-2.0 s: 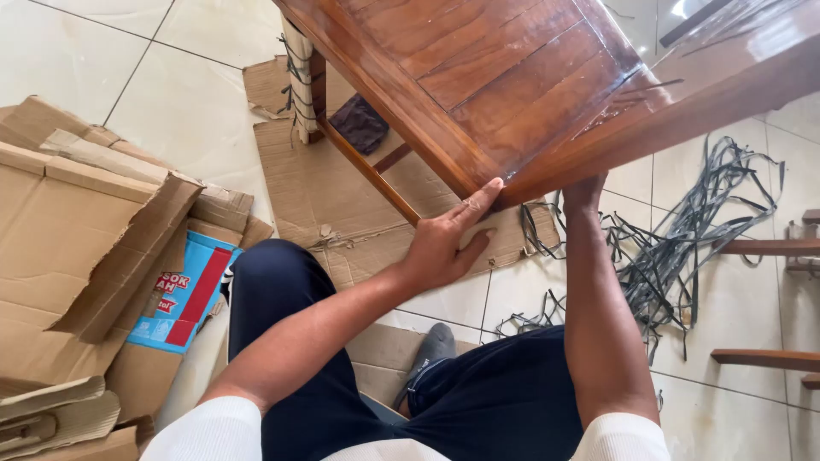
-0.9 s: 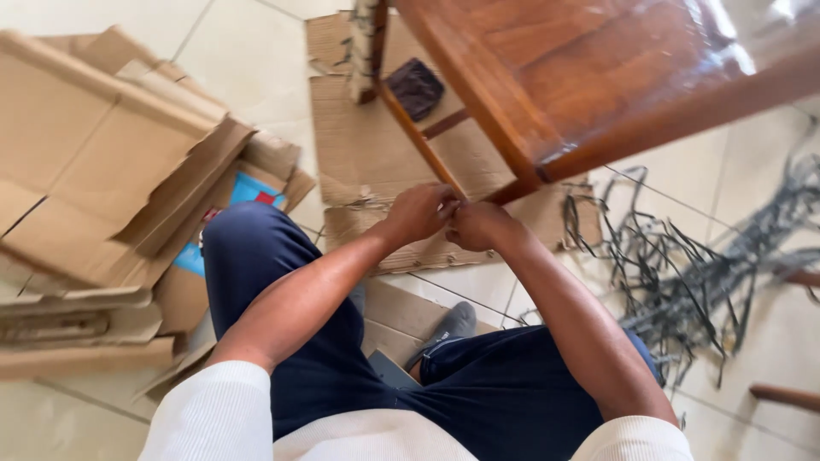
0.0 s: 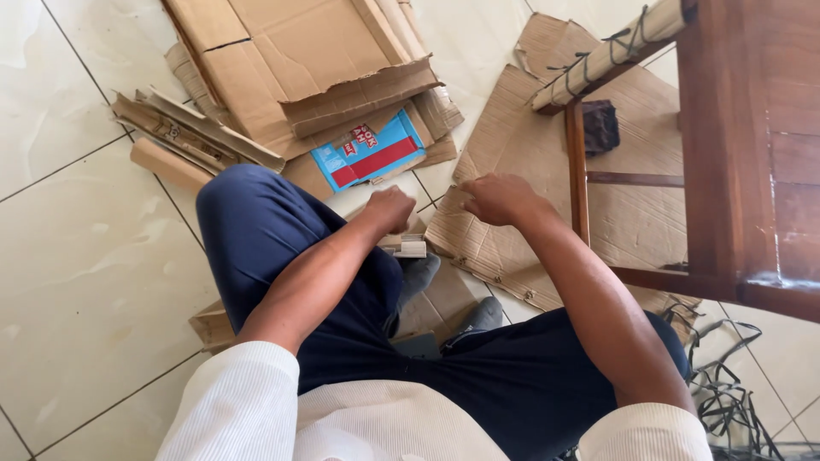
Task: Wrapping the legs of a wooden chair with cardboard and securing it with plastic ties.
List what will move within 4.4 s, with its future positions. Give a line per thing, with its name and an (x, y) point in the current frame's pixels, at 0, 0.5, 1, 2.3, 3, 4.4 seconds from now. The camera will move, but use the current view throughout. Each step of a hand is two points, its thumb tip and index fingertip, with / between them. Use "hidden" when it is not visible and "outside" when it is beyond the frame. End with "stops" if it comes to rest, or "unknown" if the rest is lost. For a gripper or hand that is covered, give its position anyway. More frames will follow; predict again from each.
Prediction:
folded cardboard sleeve: hidden (406, 237) (383, 191) (429, 179) (436, 161) (471, 156)
bundle of narrow cardboard strips: (405, 243) (401, 231) (374, 183) (408, 160) (368, 149) (381, 150)
left hand: (400, 223)/(403, 214) (383, 242)/(387, 233) (365, 197)/(358, 177) (399, 157)/(397, 150) (437, 175)/(435, 155) (440, 152)/(441, 152)
right hand: (464, 208)/(464, 194) (471, 204)/(470, 192) (480, 204)/(479, 191) (487, 151)/(491, 140) (497, 137)/(489, 117) (539, 124)/(545, 105)

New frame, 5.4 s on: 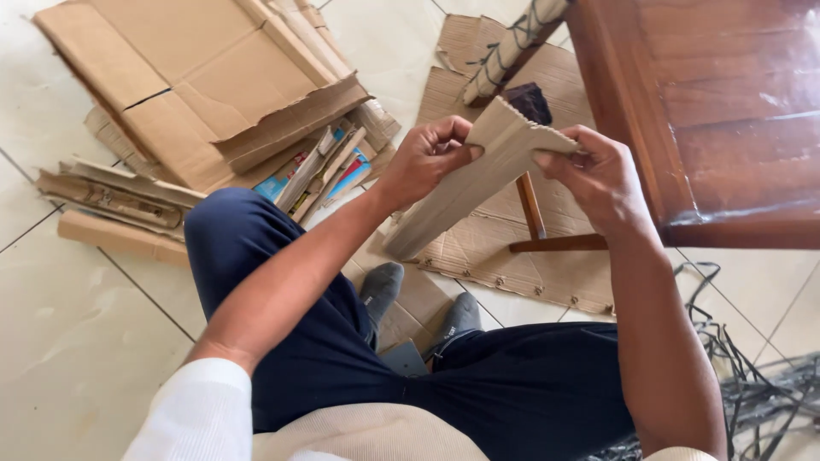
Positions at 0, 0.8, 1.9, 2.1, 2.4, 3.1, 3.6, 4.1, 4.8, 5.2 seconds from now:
folded cardboard sleeve: (468, 177) (565, 276) (578, 247) (579, 247) (578, 248) (559, 248) (569, 275) stops
dark plastic tie: hidden hidden hidden hidden hidden hidden hidden (559, 393) (577, 365) (590, 343)
left hand: (477, 148)/(480, 145) (552, 265)/(561, 253) (551, 255)/(569, 229) (560, 265)/(571, 233) (555, 264)/(561, 233) (523, 268)/(525, 222) (528, 336)/(524, 316) (521, 367)/(528, 346) (462, 367)/(460, 355) (413, 383)/(416, 376)
right hand: (538, 159)/(540, 150) (594, 301)/(603, 283) (583, 261)/(604, 245) (582, 260)/(599, 246) (592, 251)/(592, 240) (592, 265)/(608, 245) (606, 327)/(615, 314) (561, 400)/(564, 397) (564, 372)/(561, 373) (577, 346)/(574, 347)

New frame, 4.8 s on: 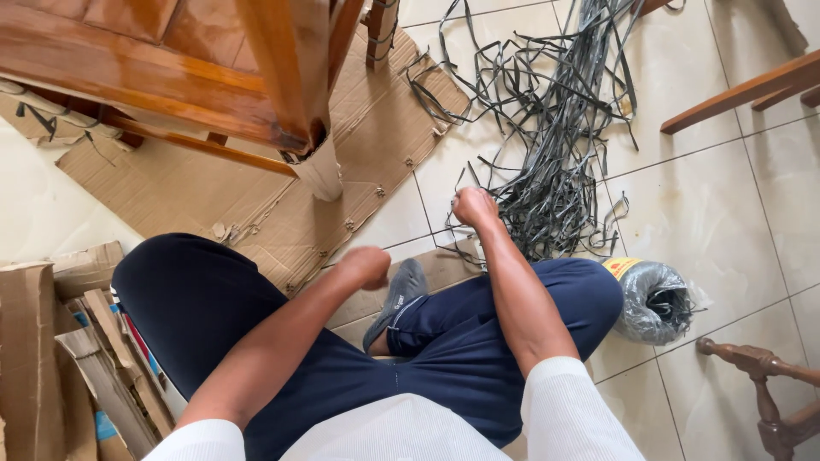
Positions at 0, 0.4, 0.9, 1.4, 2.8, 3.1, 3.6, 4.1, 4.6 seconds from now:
dark plastic tie: (460, 183) (437, 166) (417, 166) (398, 166) (373, 127) (345, 148) (330, 161) (327, 162) (280, 184)
left hand: (384, 283)/(376, 275) (374, 325)/(373, 317) (379, 326)/(373, 328) (387, 342)/(378, 345) (335, 166)/(307, 142) (332, 169)/(304, 147) (335, 175)/(314, 144) (292, 141)/(302, 143) (288, 179)/(298, 179)
right hand: (455, 199)/(457, 200) (430, 179)/(433, 181) (413, 169)/(417, 170) (399, 146)/(395, 139) (378, 125)/(386, 133) (347, 136)/(343, 134) (310, 173)/(331, 135) (313, 172)/(327, 142) (303, 171)/(322, 142)

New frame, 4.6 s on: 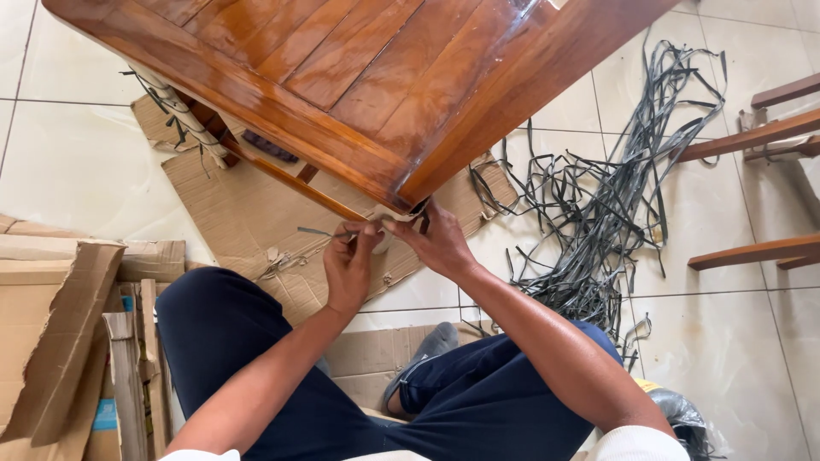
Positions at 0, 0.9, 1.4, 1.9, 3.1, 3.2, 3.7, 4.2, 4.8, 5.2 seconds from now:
folded cardboard sleeve: (388, 223) (388, 224) (388, 224) (388, 224) (380, 228) (374, 230) (374, 235) (382, 243) stops
dark plastic tie: (359, 230) (388, 237) (388, 240) (387, 236) (375, 245) (375, 248) (382, 250) (386, 252) (395, 250) (394, 250)
left hand: (367, 228)/(373, 230) (389, 246)/(391, 236) (386, 246)/(395, 243) (389, 253)/(393, 247) (374, 250)/(378, 242) (379, 256)/(381, 248) (387, 266)/(390, 258) (388, 271)/(390, 267) (386, 268)/(389, 264) (384, 263)/(388, 259)
right hand: (386, 225)/(403, 202) (406, 254)/(404, 250) (392, 277)/(397, 278) (403, 239)/(397, 229) (400, 244)/(386, 217) (396, 248)/(383, 226) (393, 250)/(384, 227) (387, 243)/(393, 246) (401, 252)/(402, 244) (409, 254)/(400, 243)

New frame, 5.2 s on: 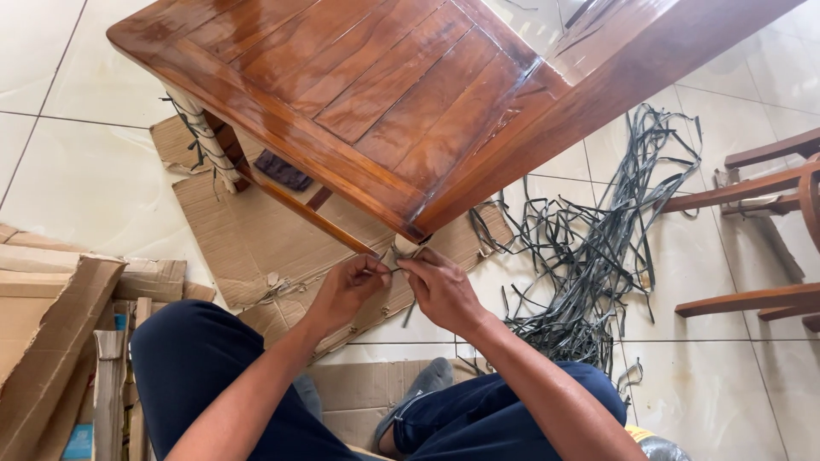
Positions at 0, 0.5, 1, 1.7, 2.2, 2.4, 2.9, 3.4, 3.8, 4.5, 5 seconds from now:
dark plastic tie: (395, 269) (392, 264) (394, 261) (395, 254) (395, 258) (395, 262) (402, 248) (402, 246) (402, 248) (404, 256) (406, 258)
left hand: (385, 282)/(389, 278) (388, 274)/(387, 274) (384, 264)/(395, 265) (392, 263)/(400, 262) (387, 275)/(392, 260) (388, 273)/(388, 265) (376, 267)/(376, 261) (371, 249)/(367, 242) (368, 262)/(384, 249) (385, 264)/(396, 252) (400, 258)/(401, 250)
right hand: (410, 273)/(401, 262) (405, 277)/(400, 266) (407, 276)/(404, 273) (414, 268)/(419, 260) (406, 273)/(402, 263) (408, 274)/(402, 263) (428, 251)/(430, 247) (430, 247)/(431, 243) (422, 267)/(415, 259) (410, 265)/(406, 257) (414, 263)/(411, 252)

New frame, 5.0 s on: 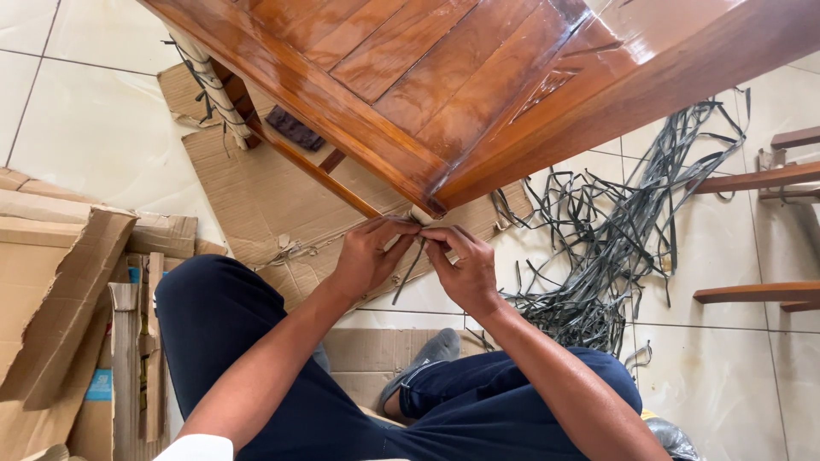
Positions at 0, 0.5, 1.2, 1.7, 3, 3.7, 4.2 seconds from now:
dark plastic tie: (419, 237) (423, 232) (416, 224) stops

